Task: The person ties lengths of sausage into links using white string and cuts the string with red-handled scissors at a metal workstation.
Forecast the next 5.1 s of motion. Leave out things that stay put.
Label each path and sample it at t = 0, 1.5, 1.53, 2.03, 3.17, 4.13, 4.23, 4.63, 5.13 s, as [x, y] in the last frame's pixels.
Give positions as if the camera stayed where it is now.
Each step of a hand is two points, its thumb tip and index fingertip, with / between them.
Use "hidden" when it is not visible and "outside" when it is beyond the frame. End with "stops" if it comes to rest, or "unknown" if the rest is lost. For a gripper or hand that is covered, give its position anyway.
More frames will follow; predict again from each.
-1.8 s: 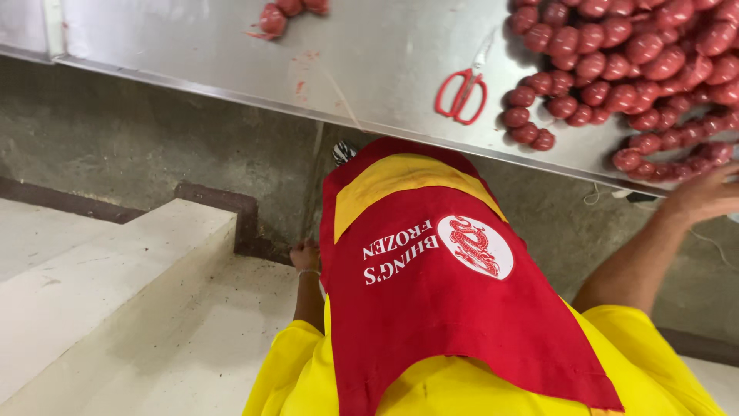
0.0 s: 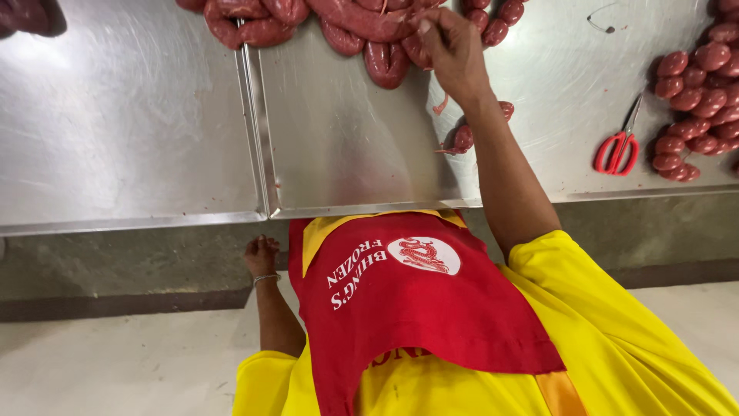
three-link sausage with short tail: [473, 127] [473, 127] [473, 127] [473, 127] [466, 115] [375, 129] stops
white string: [298, 179] [298, 179] [298, 179] [298, 179] hidden hidden [415, 193] hidden hidden
left hand: [263, 229]/[267, 229] [291, 223]/[290, 223] [292, 223]/[290, 223] [284, 219]/[284, 218] [229, 219]/[229, 210] [365, 168]/[378, 165] stops

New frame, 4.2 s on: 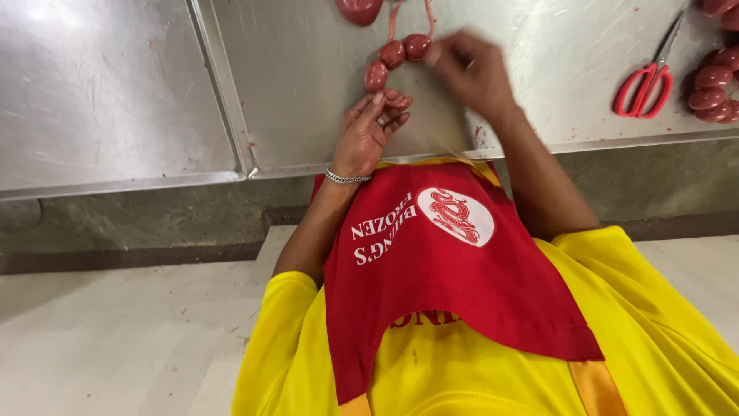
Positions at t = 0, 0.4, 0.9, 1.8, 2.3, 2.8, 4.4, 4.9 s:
three-link sausage with short tail: [393, 53] [391, 55] [390, 51] [386, 54] [368, 53] [364, 49] [409, 67] hidden
white string: [433, 133] hidden hidden [399, 144] [369, 141] [364, 138] [380, 141] [391, 141]
pink strand of sausage casing: hidden hidden hidden [642, 44] [624, 34] [624, 34] hidden hidden
left hand: [376, 97]/[390, 97] [378, 96]/[393, 98] [376, 95]/[392, 100] [338, 95]/[352, 89] [301, 95]/[309, 87] [311, 106]/[313, 94] [409, 55]/[400, 64] [390, 55]/[386, 68]

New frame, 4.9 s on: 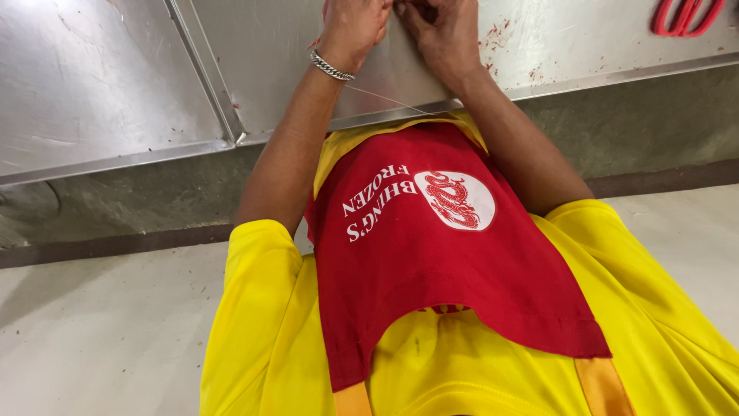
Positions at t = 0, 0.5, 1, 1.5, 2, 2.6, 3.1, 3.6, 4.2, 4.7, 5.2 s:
red-handled scissors: [689, 12] [689, 12] [689, 12] [689, 12] [689, 12] [689, 12] [689, 12] [689, 12] outside [658, 3] [658, 6]
three-link sausage with long tail: hidden hidden hidden [353, 31] [351, 29] [359, 26] [361, 21] [328, 34] stops
white string: [387, 99] [383, 100] [378, 100] [377, 101] [372, 99] [379, 103] [384, 106] [364, 108] [335, 112] [335, 114] [317, 109]
right hand: [406, 5]/[401, 3] [416, 22]/[409, 31] [376, 35]/[381, 51] [366, 35]/[367, 50] [364, 31]/[366, 40] [368, 29]/[372, 36] [407, 44]/[402, 41] outside [645, 9]/outside [659, 12]/outside [661, 29]/[676, 16]

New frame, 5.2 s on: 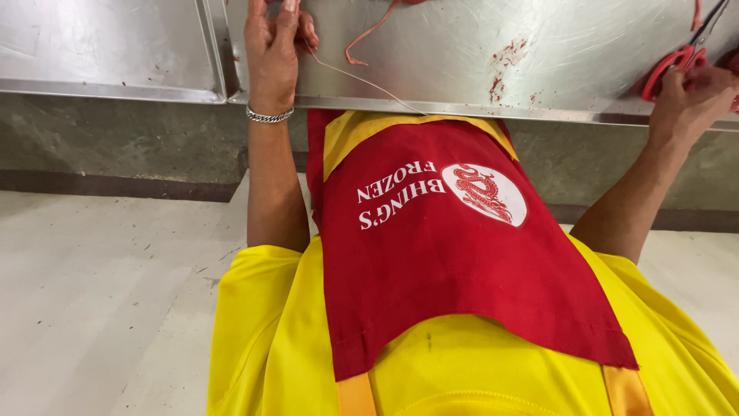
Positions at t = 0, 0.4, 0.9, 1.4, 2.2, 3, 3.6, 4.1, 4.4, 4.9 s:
red-handled scissors: [687, 60] [702, 47] [355, 70] [339, 46] [324, 77] [321, 79] [350, 81] [637, 30] outside outside
white string: [364, 80] [357, 76] [348, 77] [353, 81] [342, 79] [341, 83] [343, 83] [363, 76] [430, 101] [483, 79]
left hand: [292, 1]/outside [294, 31]/[285, 11] [300, 41]/[284, 20] [298, 39]/[265, 6] [306, 43]/[280, 11] [313, 43]/[275, 6] [311, 47]/[286, 18] [305, 33]/outside [421, 67]/[424, 24] [466, 77]/[478, 53]
right hand: [676, 83]/[692, 74] [695, 53]/[689, 73] [390, 109]/[411, 89] [376, 59]/[385, 68] [360, 105]/[380, 98] [354, 102]/[384, 98] [369, 110]/[385, 98] [598, 61]/[624, 64] [591, 60]/[617, 25] [508, 86]/[491, 91]

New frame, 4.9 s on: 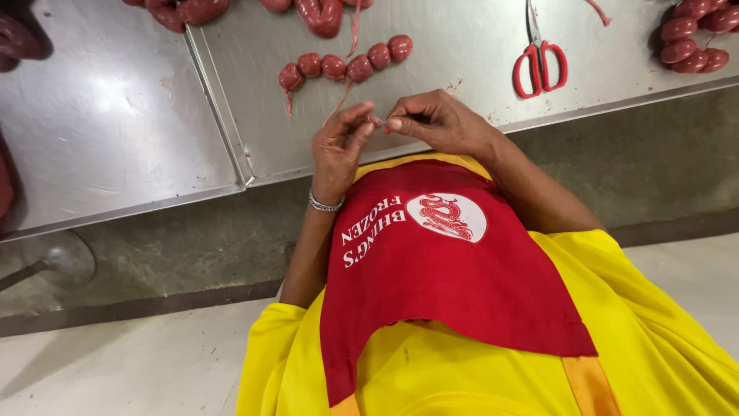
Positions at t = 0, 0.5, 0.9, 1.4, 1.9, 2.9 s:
white string: [379, 125] [383, 132] [397, 119] [408, 121] [404, 122] [394, 126]
left hand: [369, 127]/[369, 108] [378, 120]/[384, 121] [424, 132]/[428, 123] [413, 126]/[394, 91] [379, 127]/[380, 98] [384, 140]/[390, 153]
right hand: [392, 124]/[389, 131] [400, 141]/[384, 143] [416, 129]/[398, 129] [425, 118]/[424, 123] [409, 122]/[415, 132] [411, 132]/[387, 115]

